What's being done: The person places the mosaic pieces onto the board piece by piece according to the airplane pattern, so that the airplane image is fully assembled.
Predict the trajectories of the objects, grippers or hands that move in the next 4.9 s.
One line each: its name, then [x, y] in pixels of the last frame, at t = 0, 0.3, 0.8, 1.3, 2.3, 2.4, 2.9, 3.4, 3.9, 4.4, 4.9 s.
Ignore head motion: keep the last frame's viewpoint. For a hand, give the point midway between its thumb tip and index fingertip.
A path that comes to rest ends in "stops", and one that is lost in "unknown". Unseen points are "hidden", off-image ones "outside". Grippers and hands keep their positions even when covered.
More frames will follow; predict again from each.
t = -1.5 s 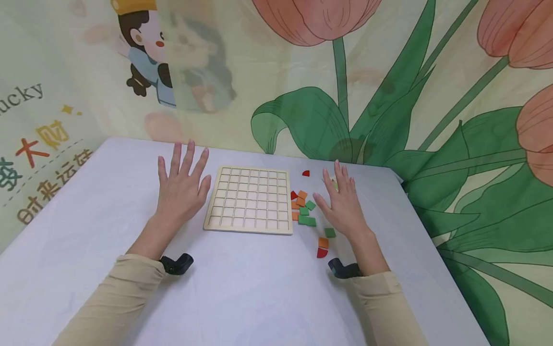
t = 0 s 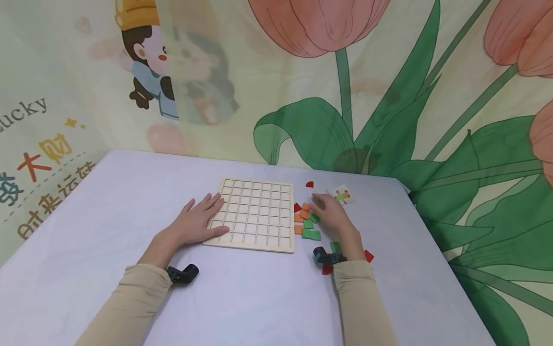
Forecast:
wooden grid board: [252, 213] [250, 215] [241, 211] [240, 211] [225, 212] [224, 213] [224, 213] [225, 213] [238, 216] stops
red quarter-circle tile: hidden hidden hidden hidden [268, 230] [268, 230] [267, 231] [276, 227] [290, 221] [289, 219] [288, 216]
left hand: [225, 213] [221, 214] [211, 212] [214, 214] [193, 210] [194, 211] [192, 214] [195, 214] [207, 218] [209, 221] unknown
right hand: [309, 200] [304, 201] [296, 206] [286, 212] [270, 213] [269, 215] [265, 230] [276, 229] [289, 223] [288, 221] [286, 217]

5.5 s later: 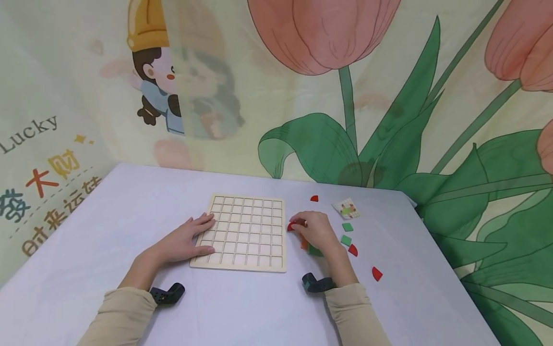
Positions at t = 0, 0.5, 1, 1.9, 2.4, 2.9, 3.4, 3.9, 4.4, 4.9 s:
red quarter-circle tile: [290, 227] [283, 217] [278, 220] stops
right hand: [290, 225] [283, 217] [280, 218] [277, 220] [277, 220] [280, 220] [279, 220] [277, 223] [292, 218] [305, 221]

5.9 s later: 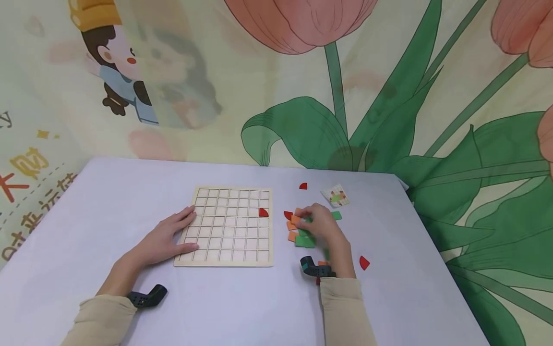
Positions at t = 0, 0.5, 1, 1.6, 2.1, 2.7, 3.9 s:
orange square tile: [296, 219] [293, 218] [292, 216] [280, 216] [271, 220] [267, 222] [267, 222]
right hand: [295, 222] [293, 221] [290, 219] [279, 218] [269, 222] [266, 223] [264, 224]

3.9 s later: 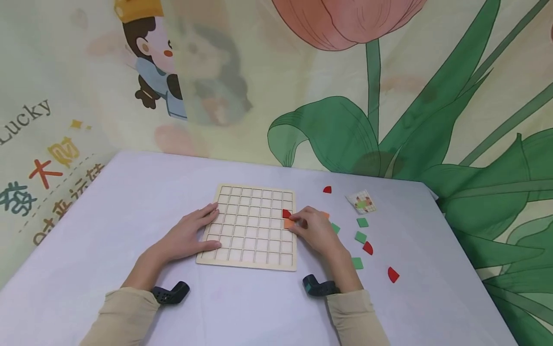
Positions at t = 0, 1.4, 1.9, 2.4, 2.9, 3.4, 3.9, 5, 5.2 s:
red quarter-circle tile: [327, 189] [327, 189] [327, 189] [327, 189] [328, 191] [325, 194] [319, 197] [284, 221] [272, 224]
right hand: [287, 226] [286, 226] [287, 226] [314, 196] [326, 193] [323, 197] [315, 200] [293, 216] [291, 217]

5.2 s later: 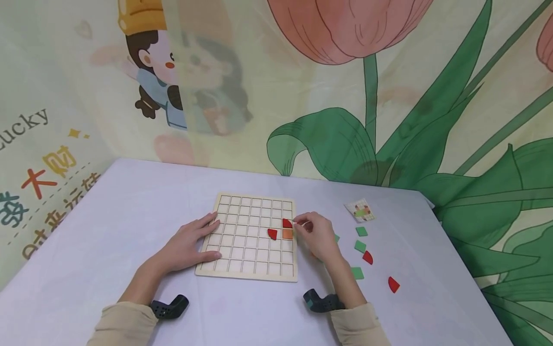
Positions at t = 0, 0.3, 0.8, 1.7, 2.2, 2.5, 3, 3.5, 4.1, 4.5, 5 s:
red quarter-circle tile: [272, 234] [272, 232] [275, 236] [287, 245] stops
right hand: [291, 226] [273, 234] [275, 240] [287, 249] [288, 248] [289, 246] [289, 246] [287, 234] [287, 236] [286, 236] [293, 232]

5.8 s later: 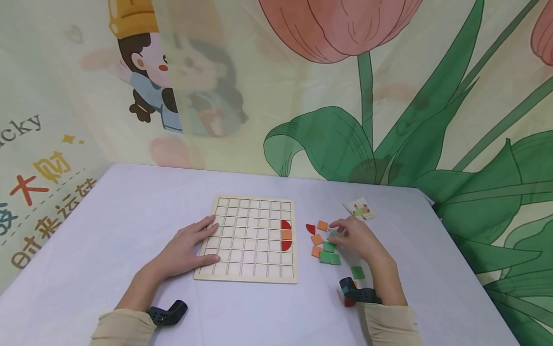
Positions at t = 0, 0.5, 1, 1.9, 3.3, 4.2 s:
orange square tile: [322, 226] [322, 226] [322, 226] [322, 225] [318, 223] [294, 229]
right hand: [328, 236] [331, 238] [328, 229] [326, 229] [320, 228] [298, 234]

